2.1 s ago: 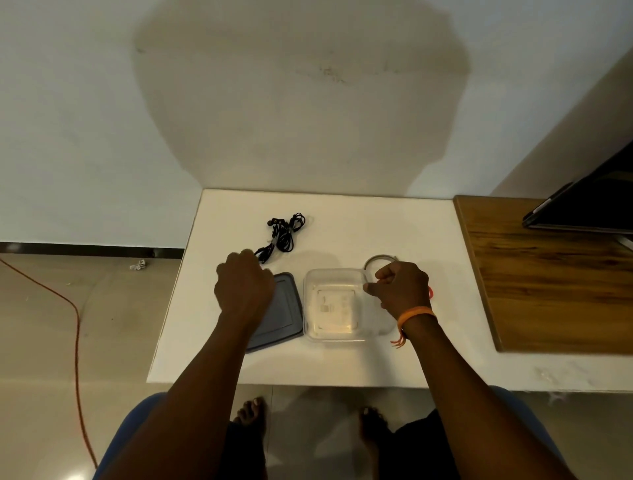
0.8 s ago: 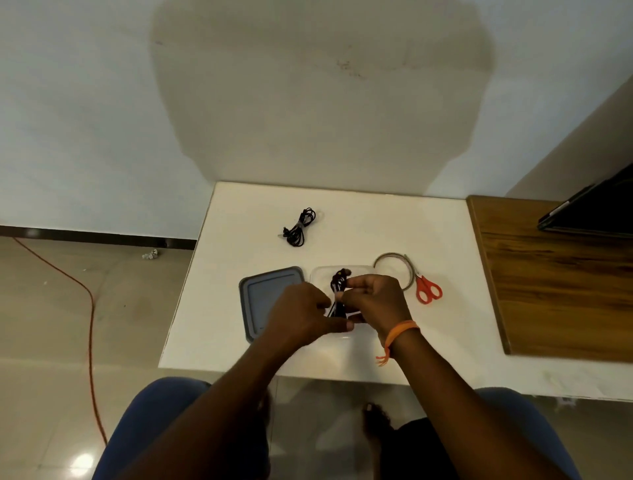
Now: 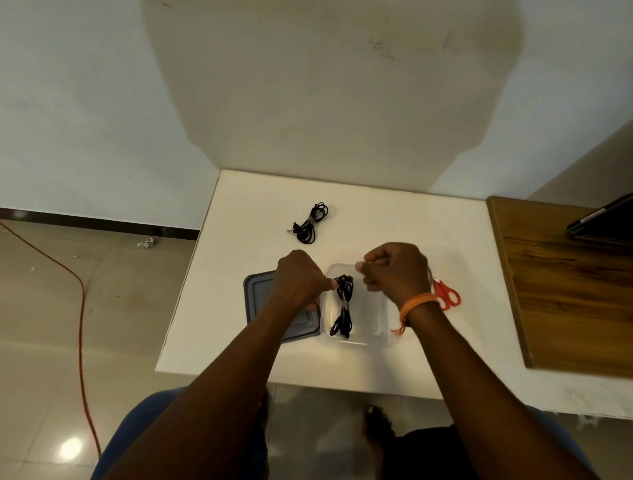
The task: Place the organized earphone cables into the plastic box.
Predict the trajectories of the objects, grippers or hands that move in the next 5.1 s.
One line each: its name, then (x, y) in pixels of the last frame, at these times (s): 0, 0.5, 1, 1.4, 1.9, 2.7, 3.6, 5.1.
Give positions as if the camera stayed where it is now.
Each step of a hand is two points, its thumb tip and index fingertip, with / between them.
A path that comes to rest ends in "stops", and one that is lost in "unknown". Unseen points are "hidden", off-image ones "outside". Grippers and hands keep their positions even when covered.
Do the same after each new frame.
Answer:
black bundled earphone cable: (311, 223) (304, 231) (337, 203) (373, 299) (374, 302) (374, 302) hidden hidden
grey square lid: (273, 306) (273, 306) (273, 306) (273, 306) (273, 306) (389, 261) (366, 302) (357, 295)
left hand: (336, 282)/(320, 286) (339, 271)/(318, 267) (334, 275)/(318, 278) (329, 276)/(318, 276) (333, 296)/(307, 259) (354, 270)/(361, 260) (340, 320)/(325, 297) (336, 330)/(334, 331)
right hand: (358, 267)/(366, 264) (325, 224)/(311, 220) (343, 212)/(354, 211) (367, 297)/(386, 314) (366, 300)/(387, 303) (414, 236)/(388, 257) (386, 293)/(403, 281) (388, 286)/(394, 314)

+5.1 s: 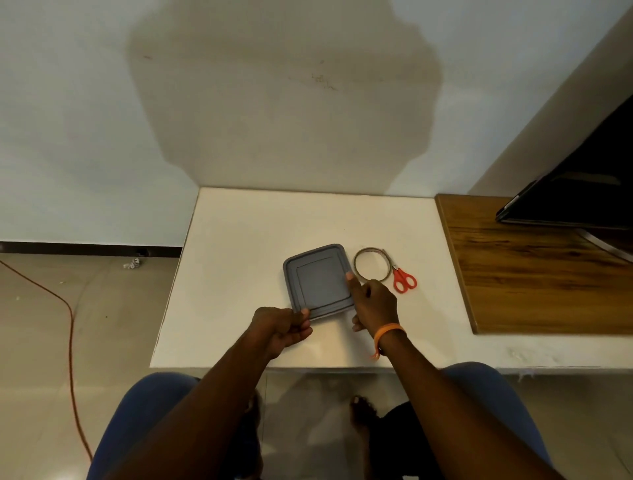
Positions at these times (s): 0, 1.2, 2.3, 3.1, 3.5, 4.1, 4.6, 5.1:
grey square lid: (319, 282) (321, 285) (331, 288) (322, 250) (319, 257) (390, 216) stops
clear plastic box: (320, 287) (322, 290) (332, 286) (323, 256) (319, 265) (389, 226) (390, 221) (391, 219)
left hand: (308, 317)/(307, 319) (306, 317)/(303, 317) (303, 260)/(301, 254) (276, 245)/(303, 273) (278, 252)/(299, 277) (309, 280)/(295, 253) (302, 274)/(290, 251) (296, 261)/(269, 210)
right hand: (348, 274)/(357, 299) (340, 293)/(351, 305) (352, 262)/(350, 249) (336, 260)/(345, 260) (324, 272)/(329, 271) (406, 217)/(408, 231) (418, 219)/(436, 231) (386, 239)/(410, 222)

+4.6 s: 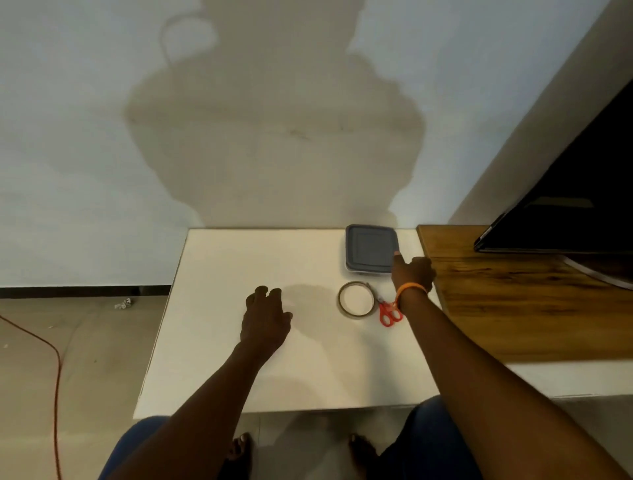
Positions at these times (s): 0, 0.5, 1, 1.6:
red-handled scissors: (388, 311) (388, 311) (388, 311) (400, 308)
left hand: (287, 312)/(275, 289) (273, 305)/(247, 258) (355, 330)/(365, 298) (316, 341)/(325, 322)
right hand: (396, 253)/(415, 263) (359, 280)/(381, 262) (385, 323)/(387, 300) (402, 312)/(403, 318)

